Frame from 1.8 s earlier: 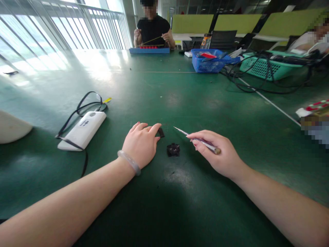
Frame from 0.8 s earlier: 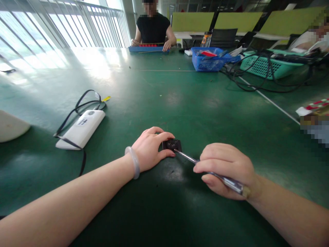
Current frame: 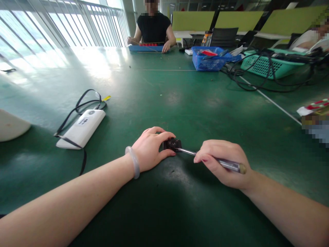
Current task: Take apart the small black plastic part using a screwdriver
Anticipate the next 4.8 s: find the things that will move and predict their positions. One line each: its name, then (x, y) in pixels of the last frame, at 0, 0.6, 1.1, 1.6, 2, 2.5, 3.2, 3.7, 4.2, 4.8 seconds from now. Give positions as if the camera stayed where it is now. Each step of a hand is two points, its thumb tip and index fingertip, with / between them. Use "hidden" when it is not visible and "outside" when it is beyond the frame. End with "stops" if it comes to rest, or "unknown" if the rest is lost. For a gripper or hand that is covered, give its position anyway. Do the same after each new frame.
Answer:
slim screwdriver with clear handle: (210, 158) (216, 153) (213, 167) (211, 157) (210, 155) (215, 151) (214, 154) (218, 144) (210, 156) (227, 143)
small black insert with metal contacts: (174, 142) (174, 144) (174, 143) (174, 143) (174, 143) (174, 144) (173, 140) (181, 126) stops
right hand: (201, 157)/(195, 164) (210, 149)/(204, 159) (203, 167)/(197, 173) (205, 152)/(199, 164) (204, 152)/(199, 162) (208, 145)/(202, 156) (206, 154)/(199, 161) (212, 136)/(204, 148) (201, 150)/(199, 163) (224, 138)/(211, 147)

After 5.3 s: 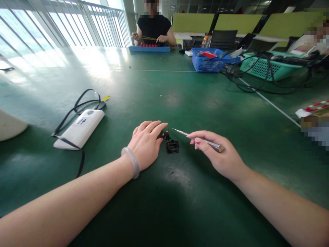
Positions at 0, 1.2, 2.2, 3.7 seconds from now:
slim screwdriver with clear handle: (198, 139) (200, 139) (200, 139) (222, 148)
black rectangular plastic frame: (159, 137) hidden hidden (179, 157)
black square plastic housing: (173, 147) (175, 147) (174, 145) (181, 157)
small black insert with metal contacts: (166, 136) (175, 144) (173, 142) (173, 142)
left hand: (160, 138)/(168, 125) (175, 147)/(179, 141) (157, 135)/(163, 123) (186, 165)/(199, 143)
right hand: (195, 141)/(188, 139) (195, 139)/(189, 137) (196, 139)/(190, 138) (217, 133)/(209, 150)

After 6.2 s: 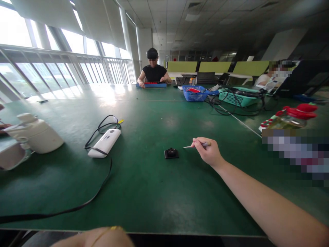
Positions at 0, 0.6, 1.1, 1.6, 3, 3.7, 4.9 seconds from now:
slim screwdriver with clear handle: (197, 145) (197, 146) (197, 145) (198, 152) (192, 152) (193, 152) (190, 146)
small black insert with metal contacts: (172, 150) (172, 150) (172, 150) (171, 151) (173, 147) (173, 146) (173, 139)
right hand: (194, 140)/(192, 149) (193, 141)/(192, 150) (193, 141)/(191, 150) (194, 147)/(193, 157) (186, 151)/(185, 156) (187, 151)/(186, 156) (184, 148)/(183, 150)

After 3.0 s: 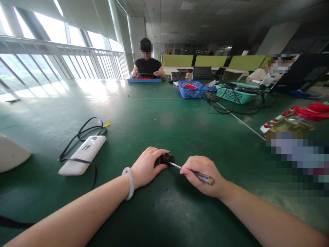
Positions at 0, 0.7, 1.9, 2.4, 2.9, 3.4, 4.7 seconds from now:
slim screwdriver with clear handle: (191, 172) (192, 172) (188, 161) (191, 159) (191, 164) (186, 166) (180, 169)
small black insert with metal contacts: (167, 157) (167, 156) (167, 150) (167, 151) stops
left hand: (165, 165)/(168, 153) (164, 166)/(168, 153) (164, 165)/(166, 146) (164, 165)/(168, 148) (164, 165)/(168, 150) (164, 165)/(167, 154) (165, 166)/(168, 153)
right hand: (184, 171)/(182, 177) (185, 171)/(183, 177) (180, 165)/(179, 166) (185, 157)/(185, 163) (185, 163)/(185, 170) (182, 168)/(181, 167) (179, 175)/(173, 171)

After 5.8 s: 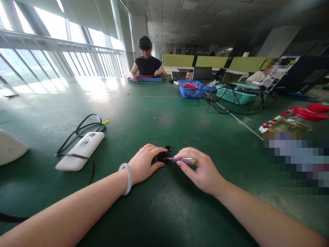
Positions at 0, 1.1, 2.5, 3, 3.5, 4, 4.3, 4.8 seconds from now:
slim screwdriver with clear handle: (181, 160) (188, 149) (183, 149) stops
black rectangular plastic frame: (164, 158) (155, 149) hidden hidden hidden hidden hidden hidden
small black insert with metal contacts: (168, 149) (168, 149) (164, 154) (166, 156) (166, 156) (165, 157) stops
left hand: (164, 163)/(167, 151) (152, 151)/(159, 144) (160, 152)/(166, 150) (163, 156)/(169, 153) (163, 155)/(169, 152) (163, 155)/(168, 153) (163, 156)/(168, 152) (155, 152)/(163, 143)
right hand: (179, 162)/(174, 160) (188, 148)/(186, 147) (184, 152)/(181, 148) stops

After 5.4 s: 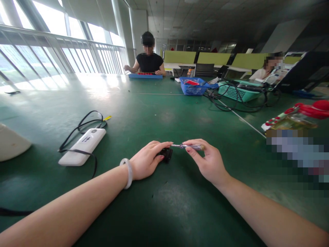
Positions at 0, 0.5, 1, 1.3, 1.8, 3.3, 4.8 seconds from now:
slim screwdriver with clear handle: (187, 146) (196, 150) (187, 167) (175, 181) (190, 150) (193, 143) (195, 144)
black rectangular plastic frame: (164, 152) (164, 154) (164, 156) (164, 155) (164, 155) (165, 155) (161, 145)
small black insert with metal contacts: (167, 152) (165, 152) (166, 152) (165, 151) (165, 150) (168, 145) (175, 139)
left hand: (162, 155)/(171, 143) (165, 158)/(172, 141) (166, 163)/(170, 142) (165, 161)/(168, 147) (166, 161)/(168, 146) (166, 161)/(167, 144) (162, 148)/(165, 138)
right hand: (187, 147)/(184, 146) (194, 151)/(191, 150) (183, 171)/(180, 168) (175, 191)/(172, 187) (190, 151)/(188, 151) (198, 140)/(196, 139) (196, 145)/(192, 143)

